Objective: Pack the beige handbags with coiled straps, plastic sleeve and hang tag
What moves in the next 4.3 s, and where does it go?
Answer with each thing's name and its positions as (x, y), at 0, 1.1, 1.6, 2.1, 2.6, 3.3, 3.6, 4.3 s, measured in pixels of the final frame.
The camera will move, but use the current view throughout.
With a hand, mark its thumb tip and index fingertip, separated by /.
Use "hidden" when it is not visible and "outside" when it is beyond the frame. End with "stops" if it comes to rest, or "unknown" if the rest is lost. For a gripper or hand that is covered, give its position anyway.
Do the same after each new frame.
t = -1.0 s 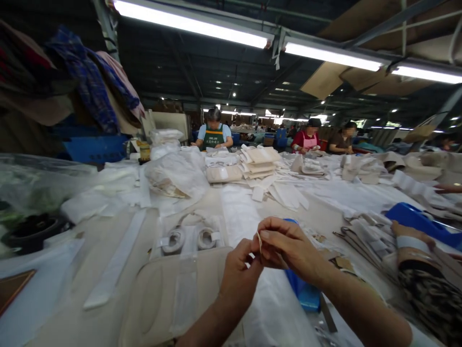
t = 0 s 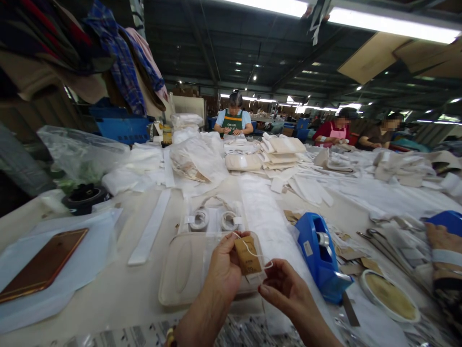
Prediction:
brown and white hang tag with string: (249, 257) (294, 319) (291, 294) (271, 273) (259, 268) (254, 291) (270, 303) (280, 314)
left hand: (238, 235)/(238, 235) (277, 279)/(280, 288) (288, 321)/(295, 311) (258, 284)/(254, 287) (245, 269)/(247, 262) (247, 292)/(255, 288) (270, 305)/(277, 303) (277, 319)/(289, 328)
right hand: (259, 284)/(264, 269) (315, 277)/(309, 284) (322, 261)/(316, 264) unknown

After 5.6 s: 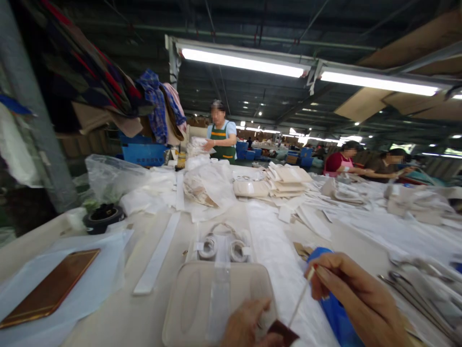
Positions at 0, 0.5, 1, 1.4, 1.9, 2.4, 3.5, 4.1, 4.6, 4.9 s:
brown and white hang tag with string: (284, 333) (280, 321) (281, 327) (280, 335) (261, 266) hidden (234, 226) (231, 222) (227, 225) (227, 223)
left hand: (281, 346)/(272, 298) (276, 321)/(287, 320) (278, 325)/(287, 334) (281, 309)/(286, 311) (257, 252)/(256, 264) (232, 234)/(230, 236) (229, 226)/(231, 228) (226, 219)/(227, 216) (227, 218)/(225, 215) (223, 219)/(223, 221)
right hand: (319, 269)/(313, 280) (300, 275)/(295, 285) (297, 278)/(292, 290) (290, 287)/(287, 298) (264, 265)/(261, 274) (239, 222)/(242, 224) (245, 222)/(240, 225) (237, 214)/(232, 219) (226, 221)/(227, 226) (227, 216)/(228, 218)

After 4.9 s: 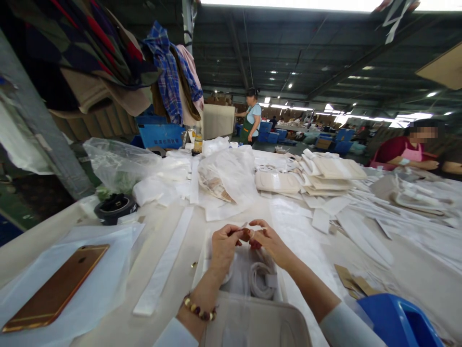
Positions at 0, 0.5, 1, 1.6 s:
brown and white hang tag with string: (247, 234) (261, 243) (267, 242) (267, 249)
left hand: (243, 232)/(243, 233) (257, 258)/(259, 243) (259, 311)/(253, 278) (218, 312)/(224, 283)
right hand: (248, 229)/(249, 227) (260, 245)/(256, 241) (276, 237)/(271, 229) (260, 339)/(261, 299)

